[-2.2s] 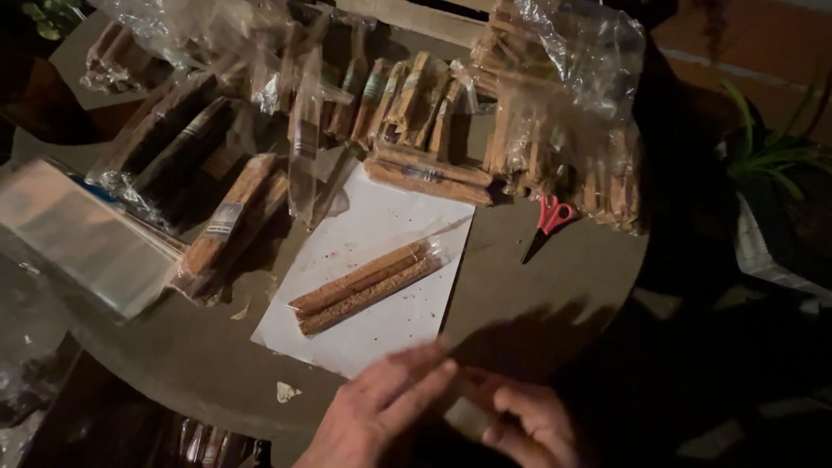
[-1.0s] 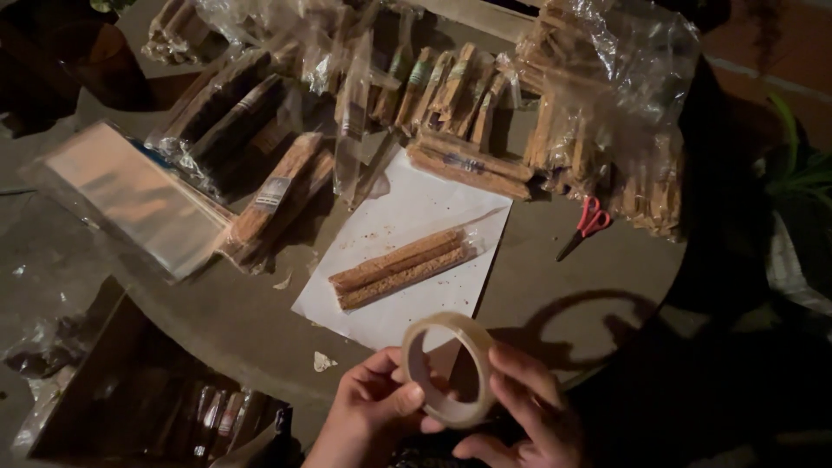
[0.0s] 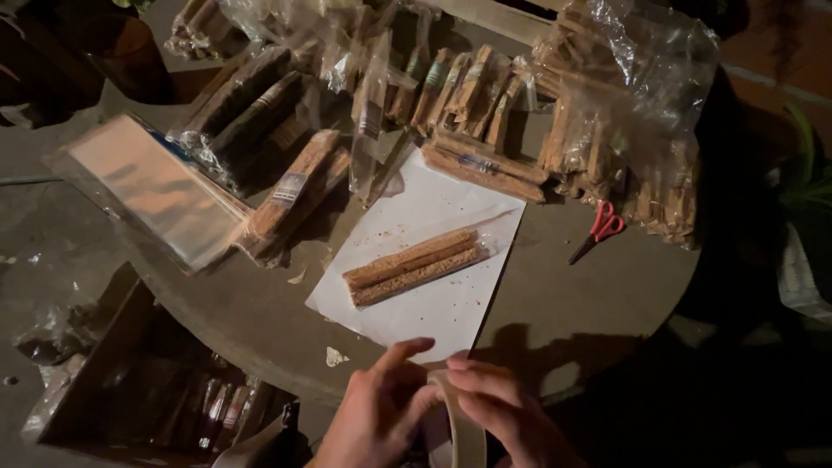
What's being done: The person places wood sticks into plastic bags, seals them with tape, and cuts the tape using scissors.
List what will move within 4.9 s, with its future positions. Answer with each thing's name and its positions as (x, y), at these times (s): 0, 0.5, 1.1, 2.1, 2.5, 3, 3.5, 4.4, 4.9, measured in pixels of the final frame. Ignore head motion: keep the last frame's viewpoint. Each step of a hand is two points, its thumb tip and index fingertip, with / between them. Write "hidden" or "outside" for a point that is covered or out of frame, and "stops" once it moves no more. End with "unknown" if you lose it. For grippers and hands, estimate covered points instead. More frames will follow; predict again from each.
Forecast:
roll of clear tape: (455, 424) (448, 430) (438, 312) (465, 243) (486, 320) (458, 369) (488, 452) outside outside
red-handled scissors: (599, 230) (599, 230) (599, 230) (599, 230) (599, 230) (599, 230) (599, 230) (594, 238) (629, 238)
left hand: (440, 393)/(443, 354) (422, 415)/(440, 376) (432, 289)/(448, 273) (454, 228)/(460, 229) (466, 232)/(481, 235) (438, 283)/(471, 280) (492, 392)/(492, 399) (469, 348)/(458, 372) (456, 357)/(462, 380)
right hand: outside/(461, 395) (461, 439)/(459, 402) (468, 288)/(472, 299) (465, 236)/(464, 193) (468, 362)/(522, 237) (475, 369)/(471, 364) (445, 440)/(498, 467) (616, 236)/(596, 215) (623, 260)/(612, 239)

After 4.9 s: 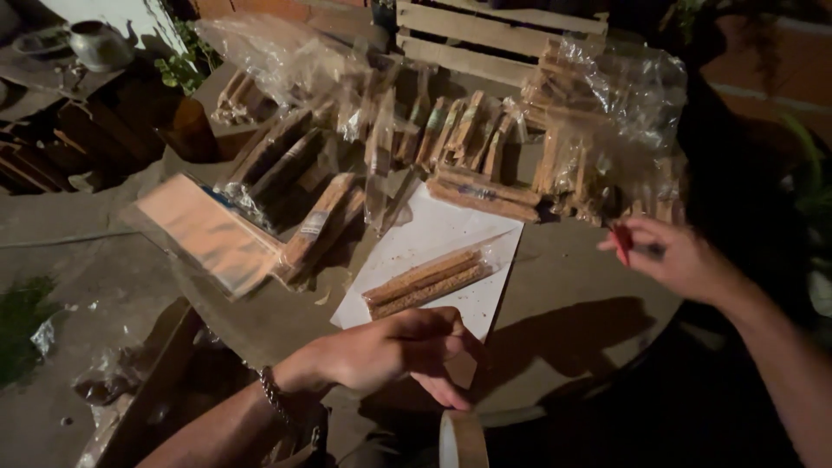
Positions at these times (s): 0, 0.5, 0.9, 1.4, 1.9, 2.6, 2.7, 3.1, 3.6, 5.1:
roll of clear tape: (463, 442) (471, 451) (468, 455) (466, 456) (471, 461) outside outside outside hidden outside
red-handled scissors: (621, 243) (552, 407) (525, 418) (585, 365) (514, 397) (487, 413) (491, 413) (486, 427) (515, 452) (496, 447)
left hand: (463, 342)/(471, 364) (470, 352)/(479, 374) (469, 351)/(485, 368) (462, 352)/(472, 377) (456, 380)/(462, 386) (289, 408)/(306, 383) (289, 413)/(307, 384) (312, 428)/(306, 344) outside (457, 455)/(437, 464)
right hand: (621, 264)/(609, 246) (598, 450)/(543, 415) (572, 457)/(519, 424) (596, 373)/(538, 374) outside/(467, 381) outside/(480, 391) (496, 467)/(472, 391) outside/(470, 395) (484, 411)/(460, 413) (516, 400)/(461, 423)

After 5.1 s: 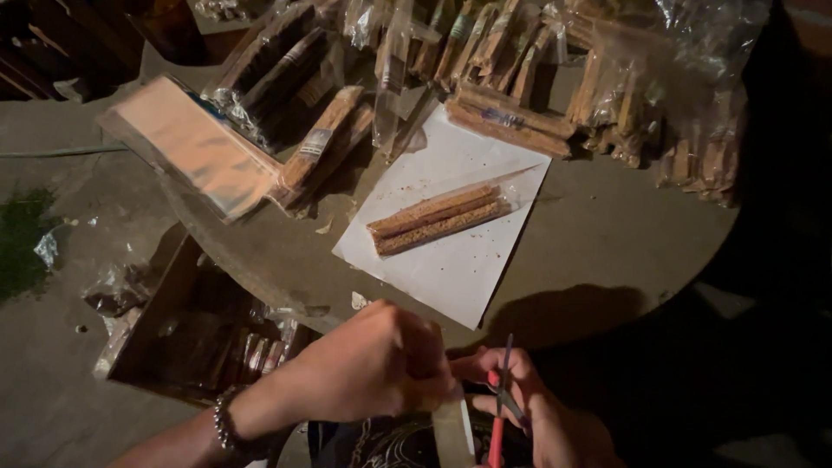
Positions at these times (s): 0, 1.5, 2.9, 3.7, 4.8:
red-handled scissors: (501, 403) (517, 401) (520, 401) (495, 388) (503, 394)
left hand: (454, 401)/(433, 409) (462, 438)/(469, 389) (450, 442)/(470, 404) (436, 418)/(444, 404) (441, 429)/(452, 405)
right hand: (521, 348)/(458, 365) (542, 377)/(495, 373) (506, 402)/(488, 371) (508, 362)/(471, 360) (510, 351)/(496, 359)

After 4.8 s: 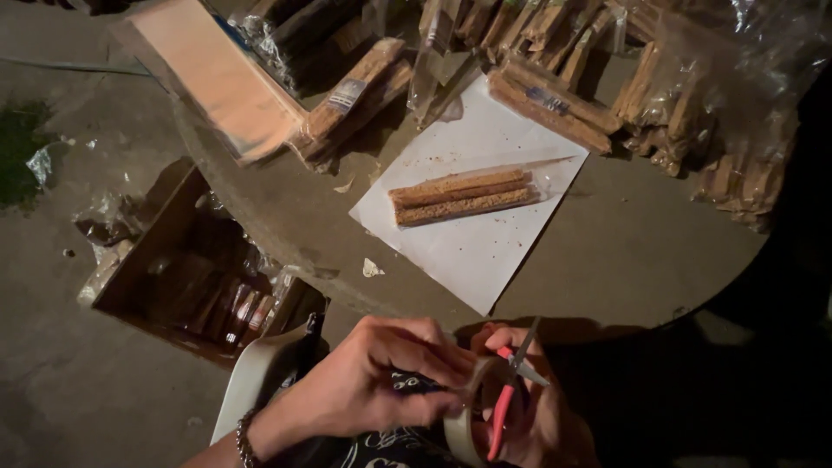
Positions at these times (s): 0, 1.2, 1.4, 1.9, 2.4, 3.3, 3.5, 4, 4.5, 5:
roll of clear tape: (478, 413) (482, 411) (492, 411) (475, 397) (460, 359) (454, 405) stops
red-handled scissors: (510, 381) (525, 374) (539, 374) (544, 356) (509, 388) (547, 397) (552, 383) (540, 381) (520, 339) (508, 318)
left hand: (466, 410)/(477, 387) (443, 362)/(442, 342) (400, 316)/(418, 274) (473, 361)/(477, 357) (457, 318)/(460, 300) (473, 299)/(460, 322) (481, 304)/(468, 324) (467, 294)/(450, 318) (469, 306)/(451, 325) (255, 198)/(281, 192)
right hand: (524, 340)/(507, 346) (538, 352)/(511, 333) (571, 372)/(517, 350) (544, 350)/(512, 321) (462, 397)/(490, 369) (571, 461)/(538, 392) (573, 445)/(543, 382) (568, 421)/(540, 398) (476, 398)/(477, 307) (479, 375)/(461, 320)

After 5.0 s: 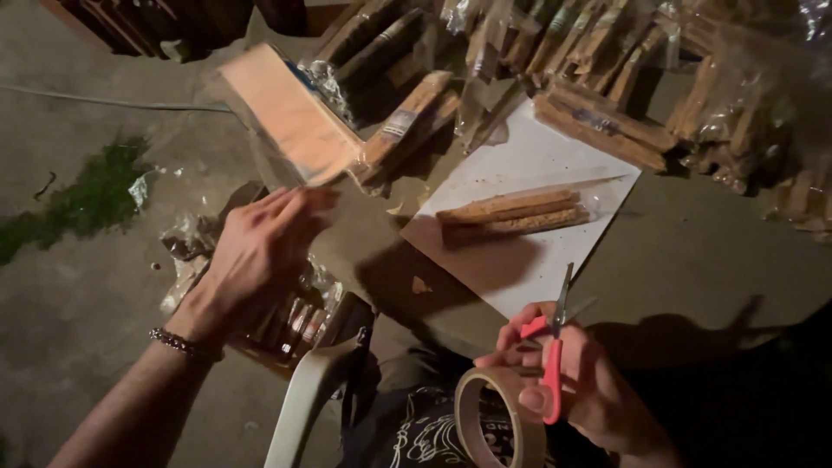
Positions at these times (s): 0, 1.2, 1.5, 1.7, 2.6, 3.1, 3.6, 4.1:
roll of clear tape: (499, 420) (515, 452) outside (544, 467) (554, 449) (573, 449) (547, 419) (511, 415)
red-handled scissors: (555, 335) (577, 372) (598, 396) (594, 410) (649, 460) (627, 443) (655, 372) (550, 357)
left hand: (321, 218)/(342, 212) (343, 283)/(346, 219) outside/(531, 431) (538, 446)/(528, 458) (542, 357)/(527, 361) (570, 379)/(553, 364) (530, 359)/(535, 352) (295, 225)/(306, 223)
right hand: (525, 391)/(507, 336) (533, 428)/(518, 350) (558, 461)/(529, 353) (587, 399)/(543, 373) outside/(593, 441) outside/(645, 451) (625, 424)/(591, 337) (544, 439)/(521, 344)

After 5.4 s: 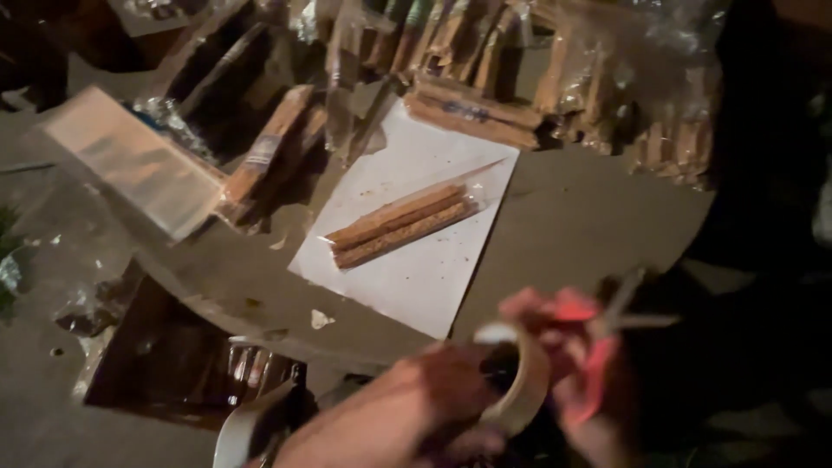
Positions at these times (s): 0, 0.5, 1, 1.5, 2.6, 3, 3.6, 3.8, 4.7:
roll of clear tape: (510, 380) (593, 211) (576, 215) stops
red-handled scissors: (602, 333) (698, 246) (587, 202) (593, 208) stops
left hand: (500, 436)/(512, 399) (588, 258)/(603, 242) (382, 409)/(385, 373) (114, 329)/(125, 321) (315, 365)/(330, 345) (370, 384)/(399, 368) (413, 352)/(416, 355) (385, 320)/(392, 339) (335, 234)/(316, 179)
right hand: (582, 362)/(568, 297) (693, 258)/(680, 242) (642, 213)/(609, 206) (447, 314)/(442, 303) (422, 358)/(381, 348) (412, 354)/(403, 342) (419, 341)/(420, 321) (439, 297)/(436, 270) (416, 210)/(387, 203)

